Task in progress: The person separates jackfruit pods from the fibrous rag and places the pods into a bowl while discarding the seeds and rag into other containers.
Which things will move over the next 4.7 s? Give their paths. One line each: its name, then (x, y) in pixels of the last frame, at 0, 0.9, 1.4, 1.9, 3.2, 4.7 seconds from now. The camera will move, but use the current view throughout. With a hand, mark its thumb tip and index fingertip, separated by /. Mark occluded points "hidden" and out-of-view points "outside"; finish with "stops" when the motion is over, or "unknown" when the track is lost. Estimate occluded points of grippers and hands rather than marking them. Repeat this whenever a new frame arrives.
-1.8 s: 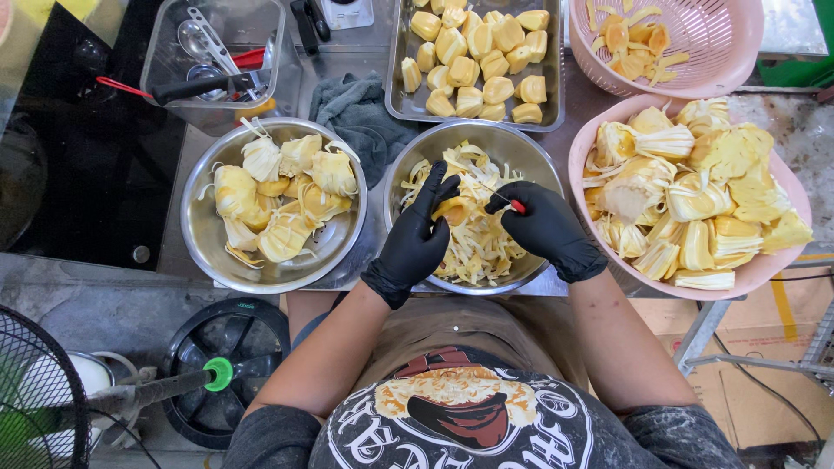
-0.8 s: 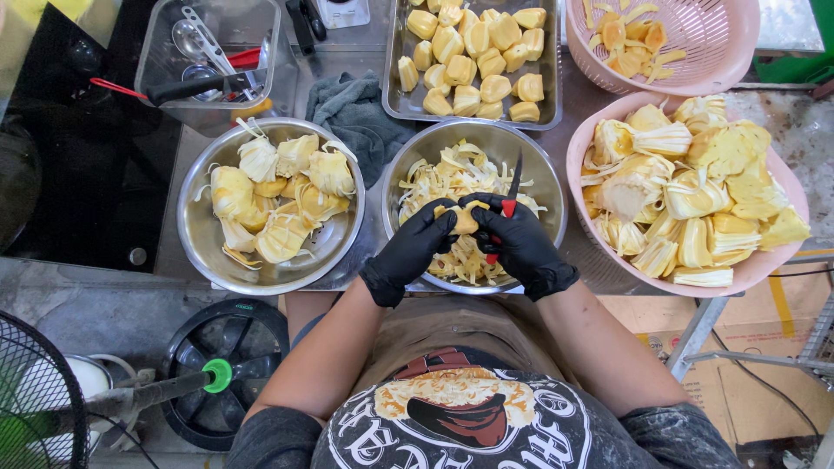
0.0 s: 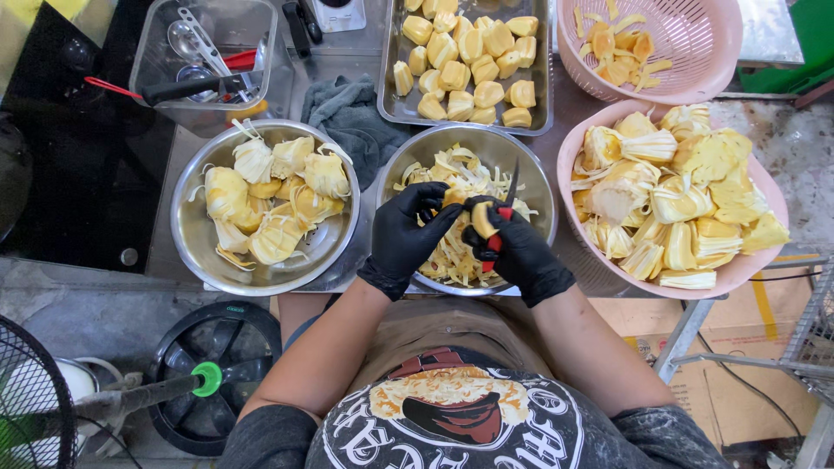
red-handled paring knife: (506, 210) (566, 114) (532, 189) (492, 226) (473, 252) (476, 235)
yellow jackfruit pod: hidden hidden hidden (444, 206) (436, 227) (445, 238)
left hand: (453, 210)/(447, 190) (426, 221)/(425, 195) (420, 243)/(416, 227) (444, 219)/(441, 186) (448, 250)/(445, 212) (453, 256)/(459, 217)
right hand: (495, 208)/(482, 199) (551, 94)/(544, 78) (517, 180)/(496, 174) (458, 239)/(460, 212) (472, 262)/(463, 218) (485, 231)/(478, 229)

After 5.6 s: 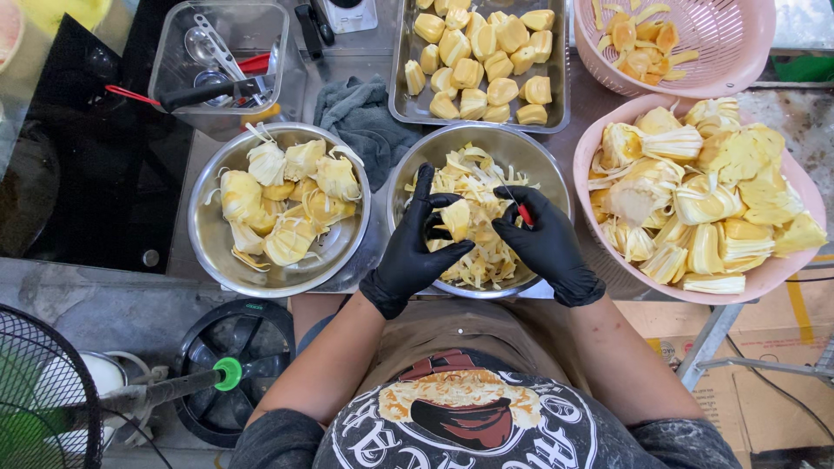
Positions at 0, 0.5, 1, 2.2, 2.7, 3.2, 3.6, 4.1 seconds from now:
red-handled paring knife: (521, 208) (518, 219) (505, 222) (480, 243) (476, 236) (457, 210) (491, 211) (499, 226)
yellow jackfruit pod: (455, 218) (489, 214) (485, 222) (451, 213) (451, 220) (457, 223) (447, 230) (457, 242)
left hand: (466, 244)/(429, 168) (467, 241)/(466, 212) (476, 225)/(473, 203) (453, 230)/(451, 191) (454, 233)/(453, 200) (455, 237)/(457, 208) (460, 242)/(464, 199) (457, 258)/(457, 202)
right hand: (498, 224)/(502, 202) (489, 233)/(490, 197) (481, 235)/(491, 186) (483, 250)/(476, 208) (474, 243)/(471, 196) (479, 232)/(469, 189) (502, 218)/(486, 195) (478, 237)/(470, 214)

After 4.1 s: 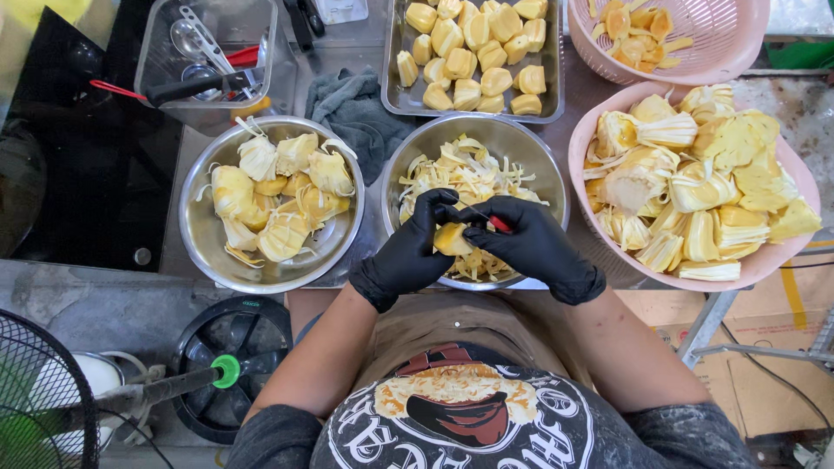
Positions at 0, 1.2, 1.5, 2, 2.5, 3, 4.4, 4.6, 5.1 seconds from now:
red-handled paring knife: (494, 221) (498, 211) (529, 195) (500, 207) (490, 220) (471, 243) (491, 213) (494, 198) (484, 216)
yellow jackfruit pod: (452, 238) (451, 224) (411, 196) (454, 200) (446, 199) (429, 188) (453, 214) (452, 208) (445, 210)
left hand: (453, 255)/(451, 198) (455, 242)/(456, 202) (424, 218)/(424, 173) (448, 210)/(442, 177) (447, 219)/(435, 175) (437, 213)/(421, 172) (443, 227)/(455, 197) (449, 224)/(451, 204) (450, 217)/(440, 204)
right hand: (473, 233)/(465, 210) (474, 225)/(470, 232) (505, 202)/(498, 210) (468, 221)/(471, 187) (495, 206)/(476, 182) (478, 247)/(458, 222) (463, 220)/(464, 201) (470, 208)/(462, 200) (452, 220)/(461, 189)

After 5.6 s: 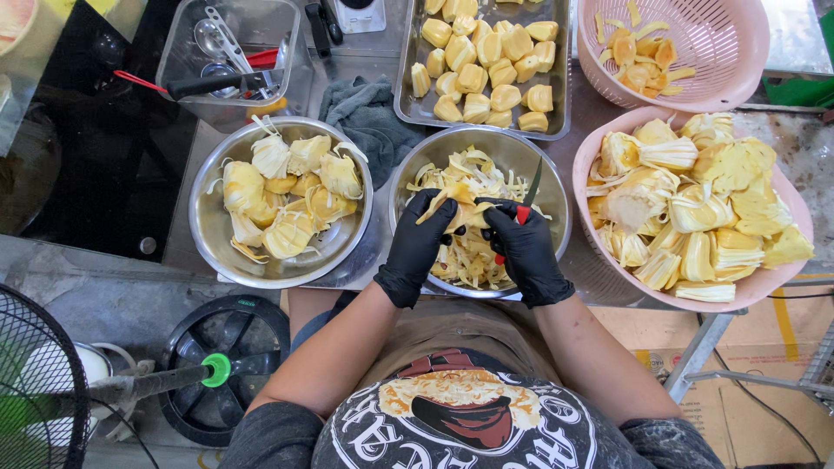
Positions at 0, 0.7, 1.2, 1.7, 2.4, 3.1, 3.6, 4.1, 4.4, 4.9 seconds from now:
red-handled paring knife: (524, 211) (517, 221) (520, 210) (497, 216) (519, 196) (556, 154) (562, 188) (567, 223) (570, 246) (563, 276)
yellow jackfruit pod: (456, 202) (437, 195) (460, 213) (471, 213) (476, 219) (514, 175) hidden hidden hidden hidden
left hand: (452, 204)/(455, 197) (435, 202)/(429, 188) (459, 221)/(460, 198) (459, 228)/(465, 192) (444, 194)/(454, 170) (474, 226)/(467, 171) (405, 216)/(397, 173) (254, 225)/(249, 217) (316, 226)/(302, 193) (329, 203)/(316, 151)
right hand: (487, 213)/(480, 204) (493, 231)/(501, 207) (493, 205)/(486, 191) (469, 224)/(473, 199) (491, 203)/(485, 180) (532, 154)/(526, 155) outside unknown

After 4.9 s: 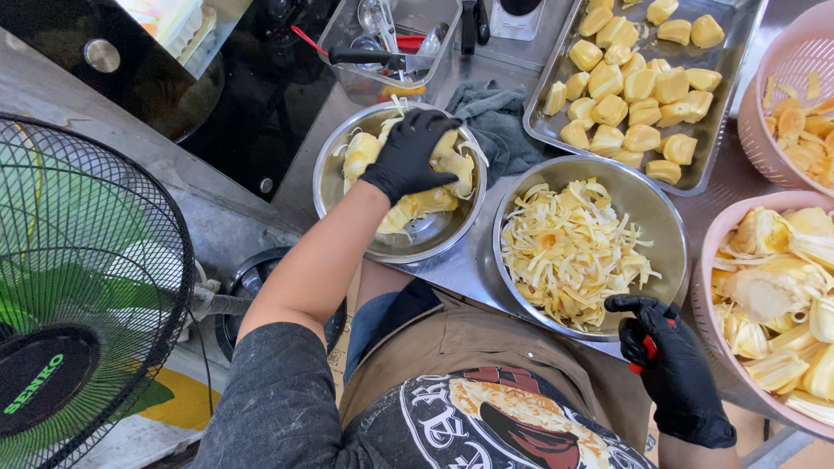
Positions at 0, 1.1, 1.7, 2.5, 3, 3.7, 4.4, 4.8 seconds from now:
red-handled paring knife: (667, 323) (631, 315) (609, 262) (640, 263) (605, 262) (586, 254) (597, 251) (585, 235)
jackfruit piece with fibrous rag: (450, 159) (429, 153) (557, 228) (545, 221) (545, 223) (547, 236) stops
left hand: (446, 179)/(454, 128) (433, 149)/(438, 131) (571, 216)/(574, 197) (543, 186)/(568, 190) (546, 189)/(569, 192) (556, 200)/(574, 200) stops
right hand: (644, 308)/(611, 305) (640, 303)/(602, 282) (585, 262)/(596, 235) (635, 261)/(626, 257) (607, 274)/(599, 244) (580, 266)/(604, 217) (591, 258)/(603, 215) (588, 249)/(596, 206)

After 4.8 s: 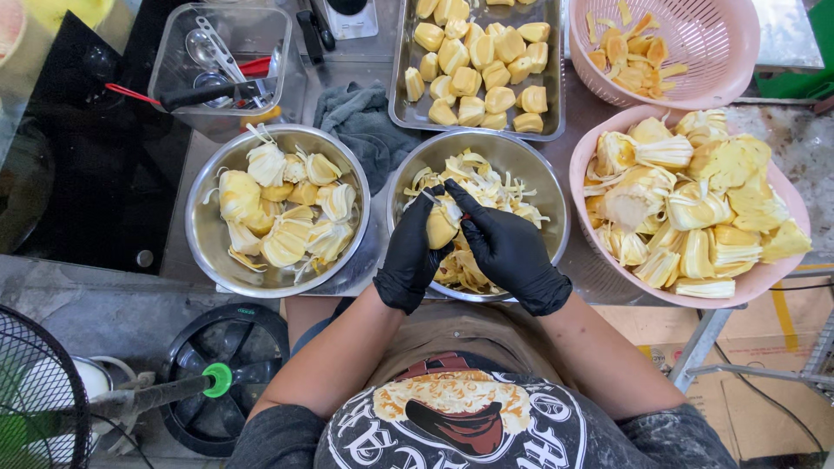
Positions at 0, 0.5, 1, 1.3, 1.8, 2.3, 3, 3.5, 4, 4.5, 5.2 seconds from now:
red-handled paring knife: (456, 215) (469, 221) (506, 210) (504, 210) (498, 209) (542, 193) (502, 207) (506, 198) (567, 202) (513, 206) (524, 200)
jackfruit piece with fibrous rag: (442, 223) (444, 229) (446, 225) (437, 213) (464, 217) (444, 200) (450, 204) (412, 180) hidden hidden hidden
pale yellow jackfruit pod: hidden hidden hidden hidden hidden (514, 186) hidden hidden hidden hidden (479, 204)
left hand: (427, 193)/(446, 187) (422, 200)/(443, 192) (436, 230)/(459, 201) (442, 249)/(444, 183) (459, 247)/(446, 174) (457, 225)/(439, 183) (455, 226)/(444, 192) (401, 180)/(430, 173) (474, 73)/(480, 68) (435, 225)/(442, 210) (479, 228)/(473, 177)
right hand: (464, 226)/(455, 185) (472, 231)/(469, 185) (512, 193)/(499, 190) (504, 212)/(506, 176) (477, 240)/(478, 184) (495, 211)/(521, 175) (473, 216)/(477, 202) (489, 213)/(493, 192) (548, 202)/(542, 183) (507, 217)/(518, 189) (490, 222)/(496, 187)

